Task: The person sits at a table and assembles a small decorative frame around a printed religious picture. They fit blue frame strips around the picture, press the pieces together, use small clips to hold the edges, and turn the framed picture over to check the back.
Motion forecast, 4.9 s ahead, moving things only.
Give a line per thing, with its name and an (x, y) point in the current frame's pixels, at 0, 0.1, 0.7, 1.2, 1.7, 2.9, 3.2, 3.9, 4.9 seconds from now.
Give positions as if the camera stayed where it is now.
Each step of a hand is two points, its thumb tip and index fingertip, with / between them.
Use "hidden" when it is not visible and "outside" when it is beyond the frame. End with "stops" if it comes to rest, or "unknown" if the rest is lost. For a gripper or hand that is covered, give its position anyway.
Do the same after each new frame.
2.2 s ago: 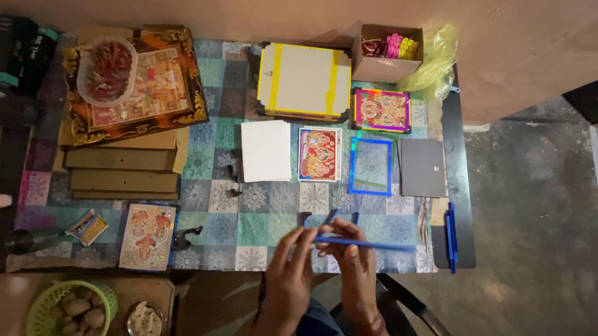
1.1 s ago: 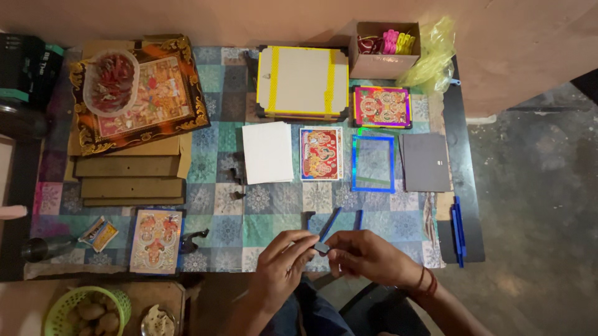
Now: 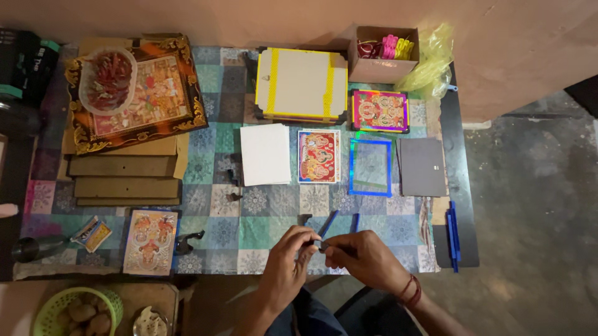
long blue frame strip: (326, 248) (326, 248) (331, 254) (335, 252) (332, 256) hidden hidden (281, 208) (303, 198)
long blue frame strip: (328, 224) (328, 224) (328, 224) (328, 224) (328, 224) (328, 224) (328, 224) (328, 224) (344, 197)
black corner connector: (316, 245) (315, 245) (318, 251) (323, 249) (321, 256) hidden hidden (268, 237) hidden
left hand: (317, 245)/(316, 237) (317, 244)/(316, 236) (312, 251)/(314, 243) (319, 252)/(319, 240) (309, 256)/(318, 245) (316, 263)/(320, 248) (311, 268)/(315, 252) (276, 219)/(271, 217) (309, 212)/(308, 206)
right hand: (329, 251)/(327, 258) (330, 251)/(324, 250) (330, 259)/(329, 266) (336, 257)/(332, 255) (333, 261)/(325, 266) (325, 257)/(324, 279) (329, 267)/(342, 295) (313, 236)/(316, 232) (312, 228)/(313, 220)

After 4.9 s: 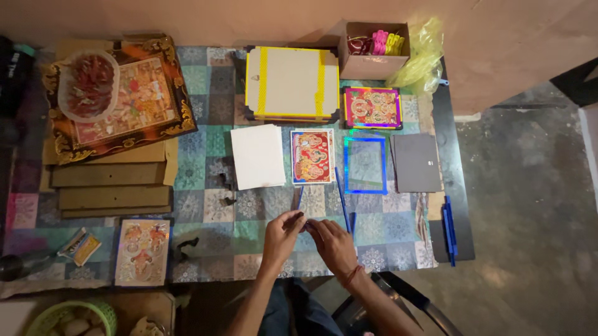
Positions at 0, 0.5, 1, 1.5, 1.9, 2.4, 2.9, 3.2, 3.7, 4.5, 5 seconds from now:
long blue frame strip: (300, 200) (300, 200) (299, 201) (295, 214) (295, 214) (295, 214) (295, 215) (251, 219) stops
long blue frame strip: (342, 199) (338, 201) (341, 196) (336, 206) (345, 201) (350, 215) stops
short blue frame strip: (309, 225) (304, 225) (304, 227) (313, 228) (294, 228) (258, 246) (232, 236) stops
short blue frame strip: (353, 224) (353, 224) (353, 224) (353, 224) (353, 224) (353, 224) (353, 233) (391, 226) (386, 232) stops
black corner connector: hidden hidden hidden (286, 244) (286, 244) (286, 244) (286, 240) (251, 248) (260, 251) stops
left hand: (306, 213)/(305, 207) (302, 214)/(300, 207) (299, 213)/(299, 208) (294, 213)/(293, 207) (273, 216)/(270, 212) (240, 226)/(236, 220) (291, 227)/(286, 219) (257, 234)/(248, 224) (294, 248)/(286, 231) (310, 263)/(304, 237) (313, 263)/(303, 241)
right hand: (310, 230)/(311, 222) (309, 229)/(304, 222) (310, 234)/(305, 226) (335, 219)/(344, 204) (335, 224)/(330, 220) (336, 242)/(339, 234) (351, 242)/(359, 233) (379, 223)/(389, 217) (378, 173)/(397, 160) (386, 179)/(441, 154) (385, 174)/(436, 150)

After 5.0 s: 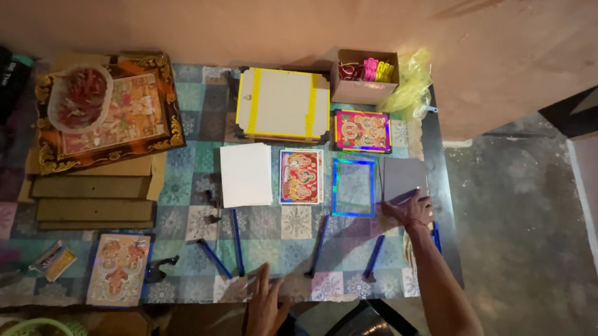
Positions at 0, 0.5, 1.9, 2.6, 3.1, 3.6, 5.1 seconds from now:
grey backing board: (405, 182) (333, 240) (248, 241) (248, 241) (248, 241) hidden hidden
white sheet: (246, 175) (246, 175) (246, 175) (249, 188) (294, 259) (290, 254) (284, 232)
left hand: (296, 288)/(287, 263) (276, 246)/(283, 247) (247, 197)/(227, 180) (248, 207)/(222, 188) (270, 253)/(261, 237) (264, 252)/(261, 242) (262, 232)/(261, 230)
right hand: (373, 198)/(425, 175) (355, 230)/(348, 221) (277, 210)/(282, 193) (277, 200)/(284, 189) (326, 245)/(329, 235) (318, 246)/(324, 235) (317, 229)/(324, 217)

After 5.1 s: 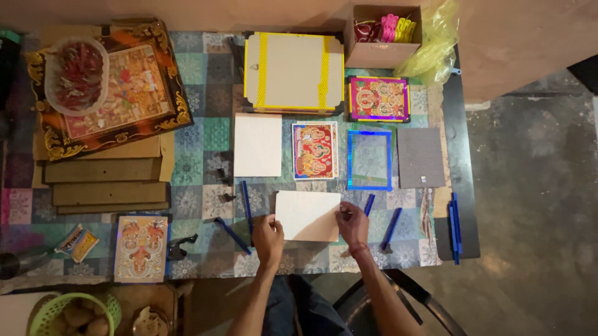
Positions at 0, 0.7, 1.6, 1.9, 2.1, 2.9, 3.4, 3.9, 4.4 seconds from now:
white sheet: (307, 217) (306, 199) stops
red religious picture: (314, 150) (313, 145) (314, 154) (325, 244) (322, 246) (307, 222) (307, 217) stops
left hand: (278, 209)/(277, 207) (280, 210)/(274, 205) (281, 210)/(275, 207) (277, 207)/(283, 206) (291, 232)/(292, 226) (279, 210)/(276, 206) (280, 201)/(278, 196) stops
right hand: (333, 204)/(340, 192) (293, 159)/(331, 135) (325, 150)/(327, 141) (334, 221)/(330, 219) (337, 233)/(334, 222) (333, 210)/(332, 208) (332, 205)/(335, 202) stops

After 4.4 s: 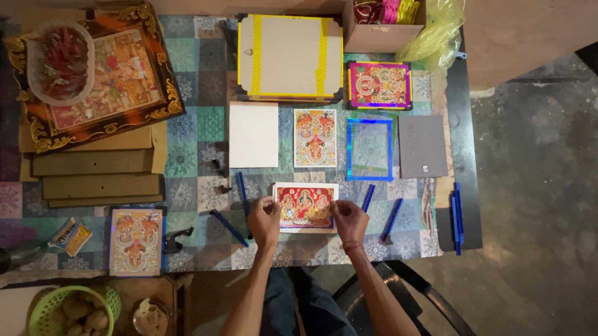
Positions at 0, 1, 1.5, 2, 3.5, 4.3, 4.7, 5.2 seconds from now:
clear sheet with blue border: (369, 149) (369, 149) (369, 149) (369, 149) (368, 150) (381, 163) (307, 249) (306, 233)
left hand: (278, 193)/(273, 188) (280, 193)/(274, 187) (281, 191)/(273, 186) (279, 192)/(273, 187) (278, 229)/(270, 222) (279, 212)/(287, 209) (284, 236)/(288, 232) (280, 227)/(283, 222)
right hand: (329, 197)/(334, 197) (330, 195)/(336, 193) (334, 196)/(337, 192) (333, 197)/(337, 190) (336, 169)/(396, 147) (368, 198)/(406, 161) (332, 288)/(331, 229) (338, 230)/(335, 224)

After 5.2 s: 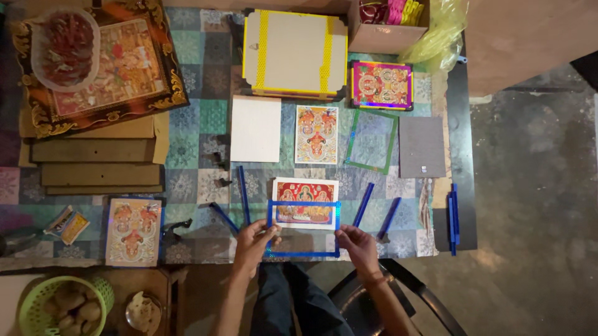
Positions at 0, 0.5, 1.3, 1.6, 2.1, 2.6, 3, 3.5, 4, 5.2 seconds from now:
clear sheet with blue border: (304, 229) (310, 227) (327, 230) (326, 231) (326, 229) (329, 242) (332, 245) (315, 238) (303, 208) (312, 196)
left hand: (279, 221)/(281, 217) (282, 227)/(283, 220) (291, 238)/(290, 232) (291, 238)/(290, 231) (291, 237)/(290, 230) (300, 236)/(301, 228) (300, 238)/(301, 229) (283, 230)/(284, 225) (267, 215)/(263, 209) (291, 223)/(283, 219)
right hand: (336, 227)/(333, 221) (345, 221)/(342, 216) (341, 201)/(362, 208) (351, 199)/(362, 206) (405, 203)/(399, 202) (312, 223)/(313, 206) (332, 224)/(330, 219) (363, 231)/(360, 225) (378, 267)/(371, 260) (368, 169)/(359, 171)

